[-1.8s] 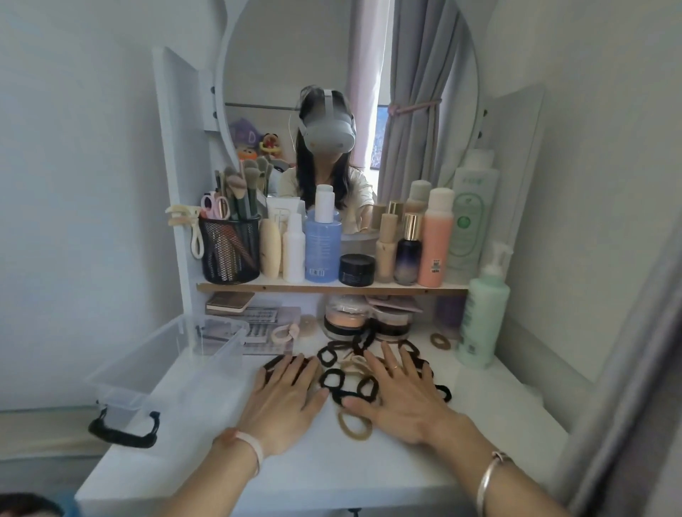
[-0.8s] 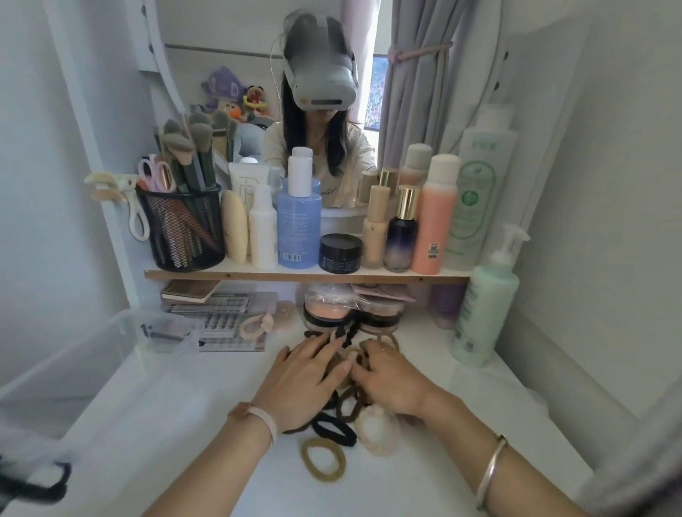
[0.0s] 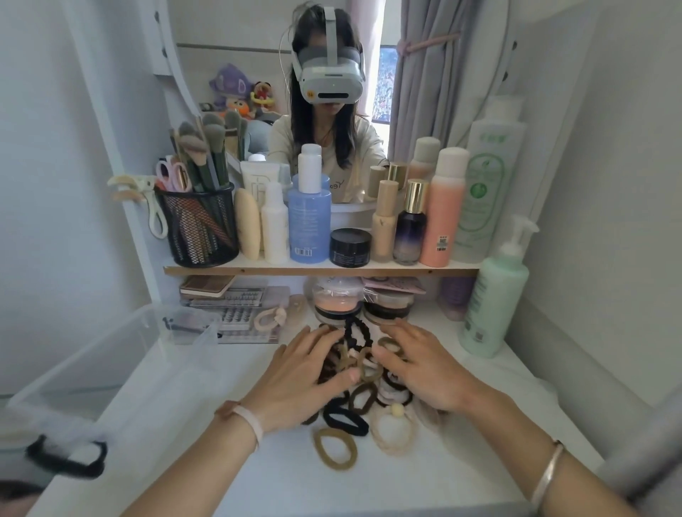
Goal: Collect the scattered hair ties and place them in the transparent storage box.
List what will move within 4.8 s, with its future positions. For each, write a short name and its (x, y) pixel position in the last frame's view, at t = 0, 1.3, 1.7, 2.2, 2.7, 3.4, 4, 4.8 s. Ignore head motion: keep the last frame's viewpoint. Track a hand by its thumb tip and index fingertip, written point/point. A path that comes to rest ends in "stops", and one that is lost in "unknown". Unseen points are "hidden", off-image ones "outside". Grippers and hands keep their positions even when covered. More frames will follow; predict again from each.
clear storage box with black handles: (115, 382) (115, 382) (115, 382) (124, 405) (174, 379) (201, 373) stops
small black hair tie: (332, 362) (286, 314) (152, 312) (151, 423) (151, 423) hidden hidden hidden
brown hair tie: hidden (319, 352) (321, 351) (249, 298) (225, 371) stops
small tan hair tie: hidden hidden hidden hidden hidden (357, 349) (380, 323) (367, 281)
left hand: (363, 371)/(348, 325) (292, 312)/(291, 304) (154, 310)/(158, 312) (128, 315)/(146, 307) (136, 337)/(161, 326) (299, 313)/(302, 293) (339, 361)/(340, 362) (309, 290)/(322, 285)
right hand: (367, 346)/(373, 320) (334, 361)/(318, 340) (320, 365)/(301, 341) (217, 310)/(206, 292) (233, 317)/(215, 302) (360, 344)/(340, 341) (383, 310)/(365, 302) (368, 266)/(351, 254)

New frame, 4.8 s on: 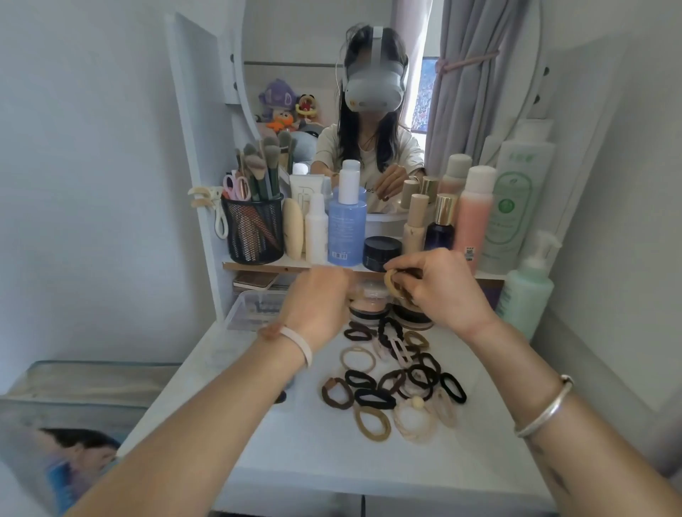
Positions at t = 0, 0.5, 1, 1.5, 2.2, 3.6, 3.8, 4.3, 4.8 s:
small tan hair tie: (395, 284) (286, 298) (281, 339) stops
thin beige hair tie: (358, 359) (358, 359) (358, 359) (358, 359) (377, 354) (246, 287) hidden hidden hidden
pink hair clip: (400, 350) hidden hidden hidden (414, 298) (278, 281) (268, 330) hidden hidden
bunch of dark hair ties with clip: (421, 377) (421, 377) (421, 377) (421, 377) (421, 377) (421, 377) (421, 377) (421, 377) (405, 378)
left hand: (344, 288)/(355, 284) (257, 329)/(273, 318) (290, 254)/(301, 243) (374, 277)/(382, 272) (375, 359)/(383, 349) (230, 282)/(254, 278) (229, 265)/(251, 257) (339, 263)/(355, 256) (380, 288)/(392, 285)
right hand: (396, 270)/(382, 258) (279, 285)/(267, 278) (327, 313)/(313, 301) (400, 355)/(400, 346) (410, 301)/(400, 296) (269, 284)/(261, 277) (256, 332)/(257, 315) (389, 347)/(378, 331) (411, 378)/(391, 361)

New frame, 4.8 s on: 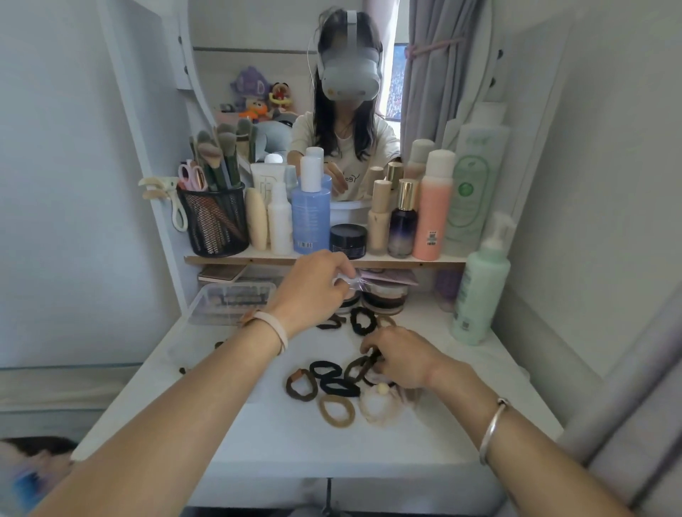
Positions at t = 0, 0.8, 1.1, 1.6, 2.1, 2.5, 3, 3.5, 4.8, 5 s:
black scrunchie: (362, 320) (362, 320) (362, 320) (362, 320) (362, 320) (362, 320) (362, 320) (365, 321) (252, 279) (225, 325)
thin black hair tie: (418, 368) (418, 368) (418, 368) (418, 368) (418, 368) (418, 368) (414, 372) (378, 346) (322, 355) (322, 355)
dark hair tie: (399, 351) (399, 351) (399, 351) (399, 351) (399, 351) (399, 351) (399, 353) (385, 333) (298, 273) (258, 263)
bunch of dark hair ties with clip: (373, 362) (367, 291) (360, 282) (276, 264) (227, 341) hidden hidden hidden hidden hidden
dark brown hair tie: (357, 369) (354, 366) (349, 332) (249, 311) hidden hidden hidden hidden hidden hidden
left hand: (342, 274)/(354, 271) (333, 358)/(354, 358) (335, 327)/(351, 328) (234, 316)/(249, 307) (205, 266)/(213, 255) (299, 274)/(307, 261) (355, 335)/(363, 311) (343, 335)/(362, 307) (228, 279)/(249, 266) (209, 318)/(240, 306)
right hand: (378, 361)/(360, 346) (362, 286)/(357, 275) (358, 276)/(354, 265) (271, 250)/(275, 238) (221, 316)/(232, 310) (331, 319)/(327, 310) (413, 360)/(393, 351) (385, 335)/(384, 331) (304, 262)/(303, 256) (260, 253)/(261, 240)

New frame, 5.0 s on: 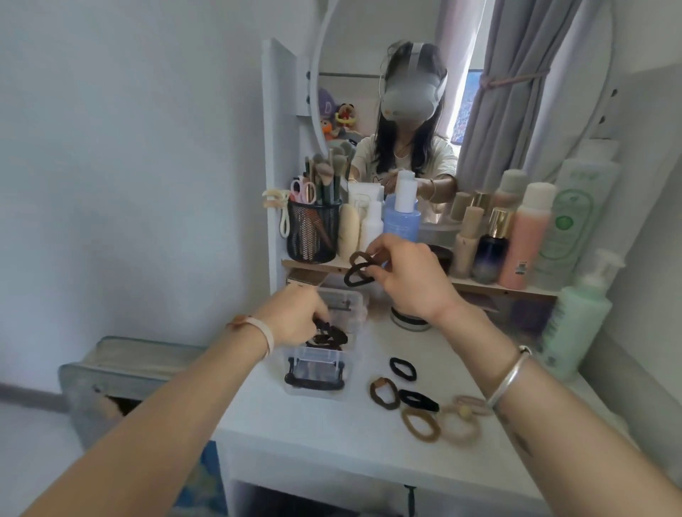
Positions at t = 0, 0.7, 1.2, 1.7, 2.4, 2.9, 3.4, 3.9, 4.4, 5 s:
thick tan hair tie: (420, 424) (420, 424) (420, 424) (420, 424) (420, 424) (420, 424) (420, 424) (417, 424) (444, 377) (429, 289)
brown hair tie with orange tag: (385, 393) (385, 393) (385, 393) (385, 393) (385, 393) (385, 393) (385, 393) (385, 393) (376, 359) (364, 315)
cream hair tie with bead: (459, 424) (459, 424) (459, 424) (459, 424) (459, 424) (459, 424) (459, 424) hidden hidden (429, 293)
thick black hair tie: (419, 401) (419, 401) (419, 401) (418, 402) (412, 299) (322, 339) hidden hidden hidden hidden
thin black hair tie: (403, 369) (403, 369) (403, 369) (410, 373) (402, 295) hidden hidden hidden hidden hidden
pale pink hair clip: (472, 405) (472, 405) (472, 405) (464, 401) (442, 309) (347, 296) (323, 354) stops
left hand: (311, 317)/(334, 311) (375, 272)/(390, 263) (424, 331)/(436, 318) (409, 390)/(417, 360) (407, 290)/(407, 279) (318, 310)/(328, 310) (340, 277)/(350, 273) (430, 304)/(434, 295) (389, 383)/(409, 372) (358, 305)/(371, 300)
right hand: (365, 265)/(365, 253) (429, 323)/(419, 319) (461, 369)/(450, 367) (466, 397)/(452, 381) (444, 310)/(434, 301) (353, 295)/(342, 286) (377, 306)/(356, 296) (414, 417)/(429, 397) (448, 366)/(433, 360) (429, 281)/(419, 274)

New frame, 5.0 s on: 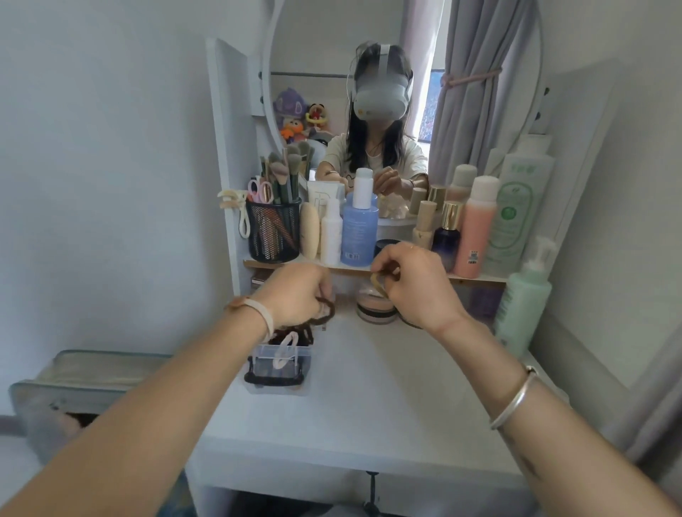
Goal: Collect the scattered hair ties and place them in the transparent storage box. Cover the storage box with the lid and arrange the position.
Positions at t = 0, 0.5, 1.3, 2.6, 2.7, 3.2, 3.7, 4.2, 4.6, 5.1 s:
clear storage box with black handles: (282, 348) (282, 348) (282, 348) (282, 348) (282, 348) (282, 348) (271, 347) (295, 348) (313, 340) (316, 343)
clear plastic lid: hidden hidden hidden (378, 301) (342, 294) (277, 304) (276, 314) (303, 316) (317, 310) (316, 307)
thick tan hair tie: (379, 280) (281, 293) hidden hidden hidden hidden hidden hidden hidden hidden
cream hair tie with bead: (380, 285) (283, 295) (280, 314) (280, 314) hidden hidden hidden hidden hidden hidden
left hand: (316, 301)/(329, 295) (254, 284)/(266, 282) (422, 343)/(430, 319) (364, 369)/(366, 345) (325, 356)/(330, 334) (277, 343)/(279, 305) (249, 346)/(262, 311) (244, 323)/(282, 303) (257, 311)/(279, 285) (291, 306)/(293, 289)
right hand: (382, 273)/(372, 267) (289, 288)/(277, 281) (440, 340)/(436, 318) (373, 374)/(369, 358) (338, 357)/(331, 339) (261, 342)/(265, 322) (275, 359)/(269, 319) (303, 379)/(293, 345) (278, 364)/(297, 352) (345, 292)/(372, 283)

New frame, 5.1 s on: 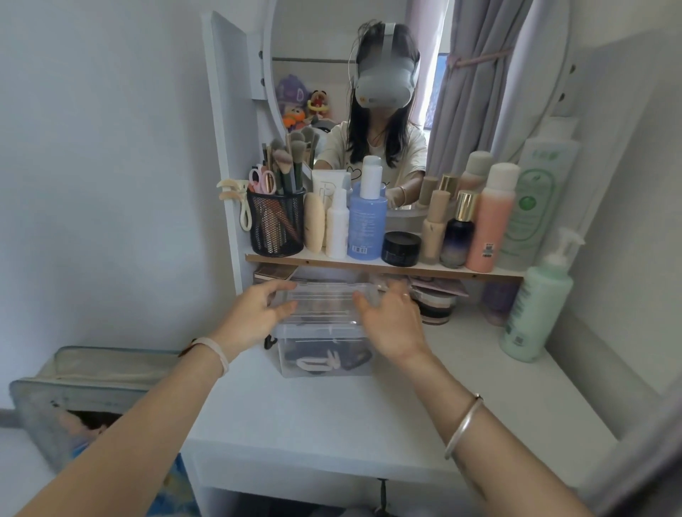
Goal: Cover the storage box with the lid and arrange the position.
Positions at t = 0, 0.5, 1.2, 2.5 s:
clear storage box with black handles: (324, 341) (330, 340) (325, 340) (283, 323)
clear plastic lid: (323, 304) (331, 307) (326, 316) (286, 294)
left hand: (297, 302)/(299, 284) (295, 304)/(301, 286) (286, 318)/(281, 303) (237, 272)/(232, 274)
right hand: (354, 288)/(382, 279) (387, 304)/(386, 291) (388, 313)/(388, 293) (328, 294)/(332, 283)

